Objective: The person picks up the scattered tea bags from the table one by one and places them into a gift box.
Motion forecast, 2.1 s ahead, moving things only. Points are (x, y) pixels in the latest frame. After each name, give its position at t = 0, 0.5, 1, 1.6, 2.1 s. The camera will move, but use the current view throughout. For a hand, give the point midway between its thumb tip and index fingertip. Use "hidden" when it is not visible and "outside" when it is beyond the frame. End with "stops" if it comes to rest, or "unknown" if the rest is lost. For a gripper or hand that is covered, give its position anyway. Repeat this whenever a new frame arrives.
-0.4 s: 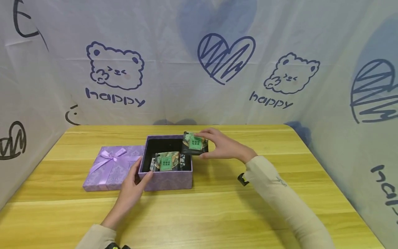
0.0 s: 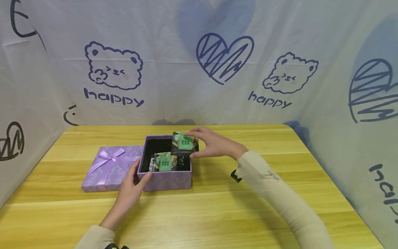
green and black tea bag: (185, 144) (177, 148) (168, 149) (160, 150) (160, 152)
right hand: (187, 145) (180, 148) (171, 148) (163, 149) (161, 151)

